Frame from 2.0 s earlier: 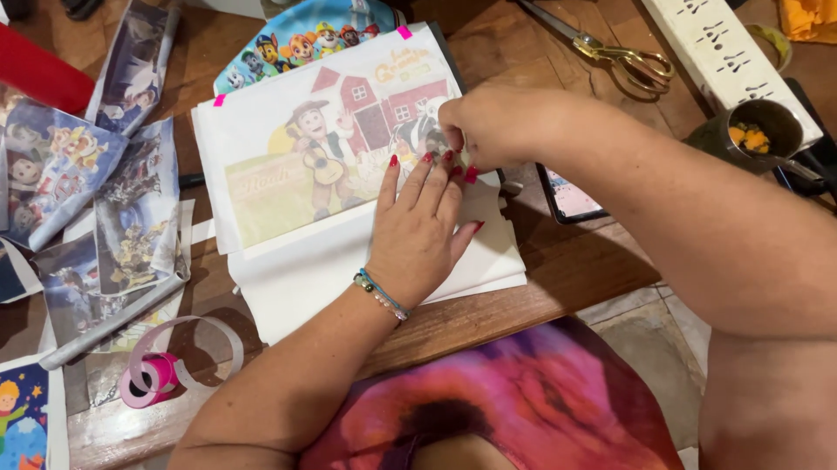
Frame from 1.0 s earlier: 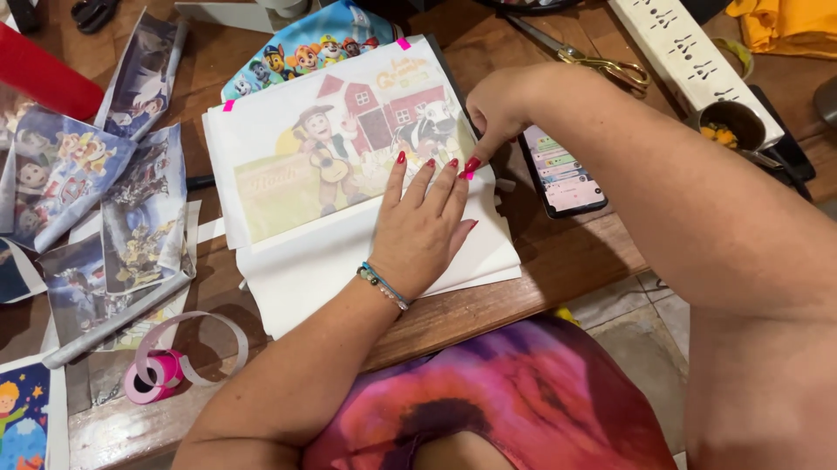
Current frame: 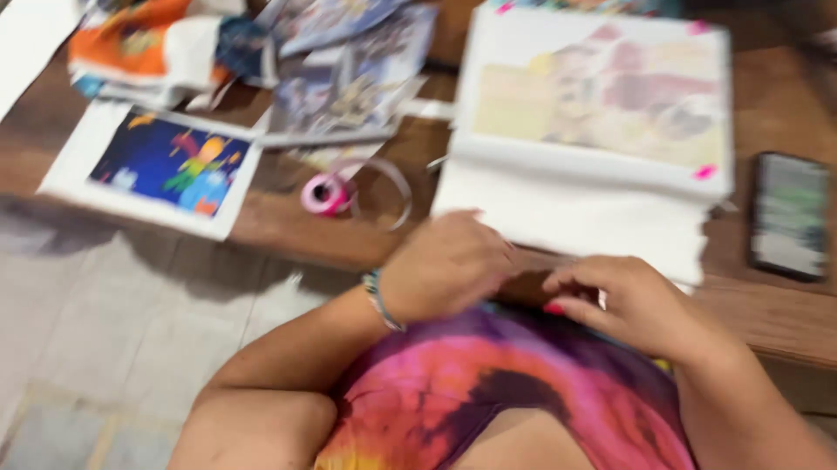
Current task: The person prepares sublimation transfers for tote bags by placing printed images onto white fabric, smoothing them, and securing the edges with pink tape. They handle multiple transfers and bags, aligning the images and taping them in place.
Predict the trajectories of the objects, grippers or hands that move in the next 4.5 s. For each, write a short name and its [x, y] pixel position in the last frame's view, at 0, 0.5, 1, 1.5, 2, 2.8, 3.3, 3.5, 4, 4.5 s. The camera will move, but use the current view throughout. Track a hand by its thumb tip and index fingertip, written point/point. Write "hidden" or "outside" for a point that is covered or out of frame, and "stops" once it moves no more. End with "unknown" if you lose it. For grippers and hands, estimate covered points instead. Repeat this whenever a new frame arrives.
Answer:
pink tape roll: [327, 195] [327, 195] [331, 191] [328, 188] [326, 171] [339, 179] [347, 184] stops
small pink tape piece: hidden hidden hidden hidden [330, 180] [536, 130] [681, 94] [677, 94] [683, 73] [688, 72]
left hand: [501, 275]/[510, 267] [314, 239]/[314, 219] [318, 207]/[315, 183] [311, 208]/[311, 181] [317, 176]/[320, 167] [399, 172]/[416, 151] [607, 155]/[632, 138] [608, 148]/[629, 139] [609, 151]/[618, 138] [625, 148]/[622, 138]
right hand: [555, 308]/[548, 294] [365, 238]/[362, 214] [352, 200]/[350, 193] [345, 190]/[339, 170] [335, 181]/[328, 165] [581, 163]/[574, 132] [666, 176]/[686, 102] [668, 171]/[680, 100] [670, 149]/[692, 79] [668, 145]/[696, 78]

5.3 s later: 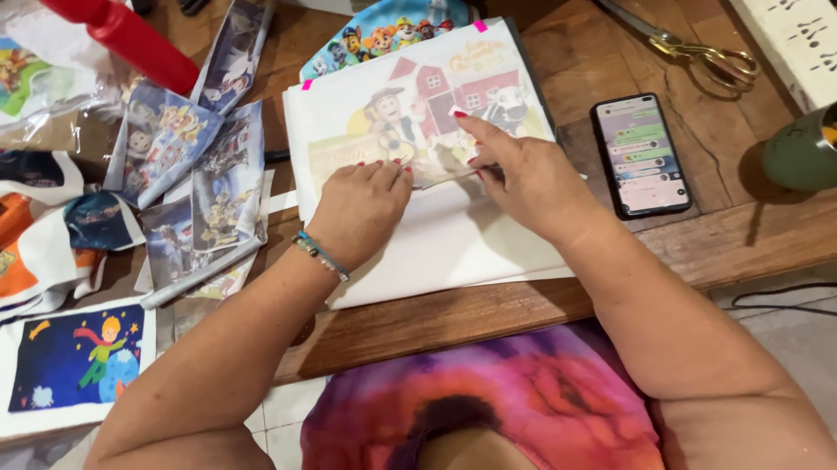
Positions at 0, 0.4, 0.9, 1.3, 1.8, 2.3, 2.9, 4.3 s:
pink tape roll: [223, 320] [223, 320] [223, 320] [223, 320] [223, 320] [223, 320] [223, 320] [209, 328]
small pink tape piece: [455, 111] [459, 107] [458, 115] [452, 146] [444, 179] stops
left hand: [402, 182]/[408, 176] [442, 169]/[450, 164] [429, 186]/[432, 187] [423, 194]/[434, 181] [419, 204]/[436, 179] [423, 208]/[432, 181] [441, 229]/[440, 184] [214, 348]/[205, 336]
right hand: [484, 177]/[461, 120] [485, 172]/[466, 117] [484, 178]/[461, 123] [468, 160]/[458, 151] [452, 172]/[446, 173] [455, 179]/[464, 155] [465, 167]/[457, 160] [252, 327]/[224, 325]

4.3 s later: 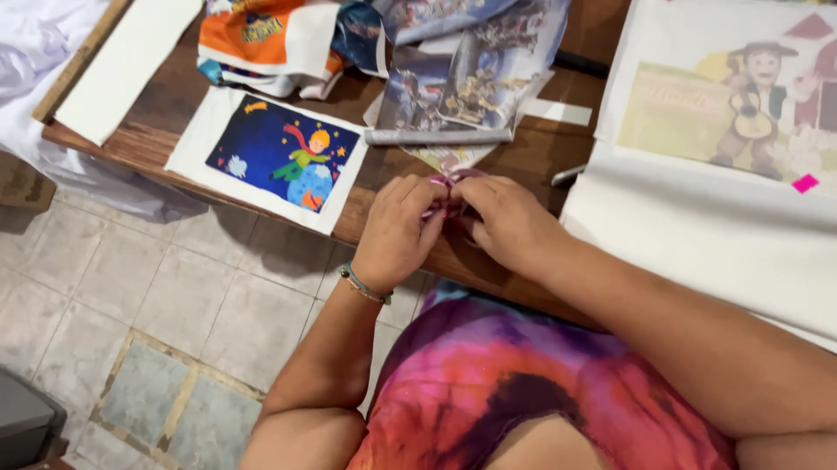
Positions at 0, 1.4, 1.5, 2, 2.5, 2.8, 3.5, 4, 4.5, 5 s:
pink tape roll: [445, 193] [476, 195] [486, 189] [533, 219] stops
farm picture transfer sheet: [765, 89] [765, 89] [765, 89] [765, 89] [765, 89] [765, 89] [765, 89] [796, 98] stops
small pink tape piece: hidden [495, 187] [545, 179] outside outside outside outside outside outside outside
left hand: [440, 214]/[444, 198] [473, 196]/[479, 186] [471, 199]/[482, 183] [698, 173]/[727, 159] [717, 158]/[755, 155] [738, 156]/[774, 147] [757, 162]/[768, 159] [771, 150]/[785, 137] [770, 157]/[772, 153] [770, 153]/[782, 147]
right hand: [471, 215]/[453, 198] [504, 202]/[494, 205] [520, 224]/[502, 229] [821, 198]/outside [796, 200]/outside [800, 197]/outside [802, 190]/outside [796, 189]/outside [785, 181]/outside [805, 175]/outside

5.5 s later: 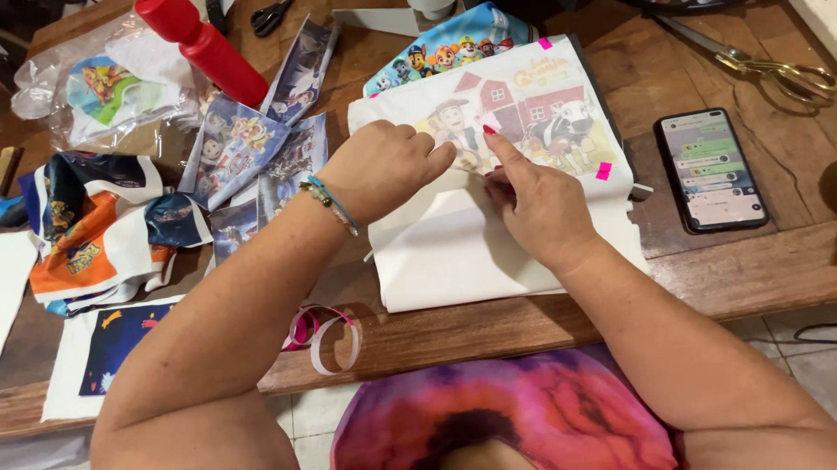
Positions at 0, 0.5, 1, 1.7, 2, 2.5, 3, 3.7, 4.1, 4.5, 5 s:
small pink tape piece: [490, 121] [495, 119] [495, 119] [493, 121] [494, 122] [487, 134] [477, 140] [469, 141] [469, 140] [470, 136] [469, 147]
left hand: [420, 153]/[436, 153] [461, 140]/[464, 139] [491, 169]/[478, 167] [475, 169]/[466, 174] [470, 169]/[465, 169] [448, 193]/[447, 190] [437, 204]/[440, 201] [443, 198]/[444, 195] [444, 197]/[446, 194] [443, 199]/[444, 196] [433, 206]/[443, 204]
right hand: [496, 188]/[489, 133] [503, 189]/[494, 132] [506, 190]/[494, 133] [498, 186]/[491, 134] [498, 186]/[491, 131] [498, 192]/[485, 145] [498, 192]/[473, 149] [495, 189]/[468, 151] [482, 198]/[465, 149] [480, 192]/[468, 146] [491, 199]/[464, 156]

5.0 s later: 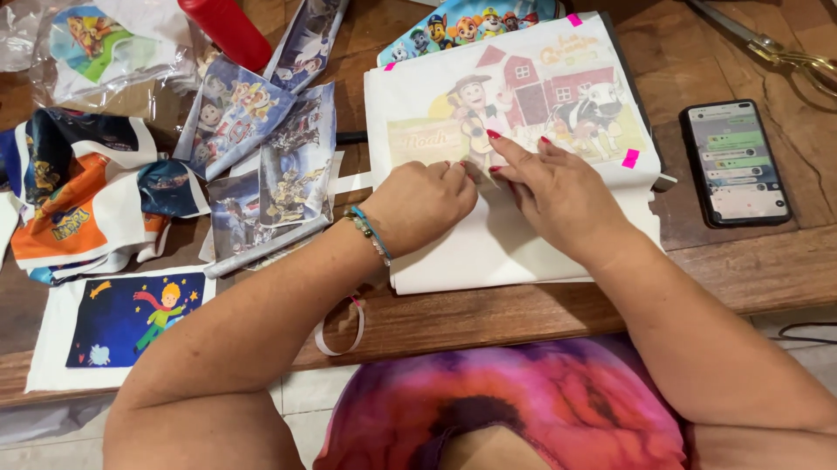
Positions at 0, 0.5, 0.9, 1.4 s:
small pink tape piece: [494, 125] [485, 183] [485, 184] hidden
right hand: [513, 182]/[490, 135] [493, 174]/[489, 171] [495, 177]/[485, 171] [501, 190]/[482, 177]

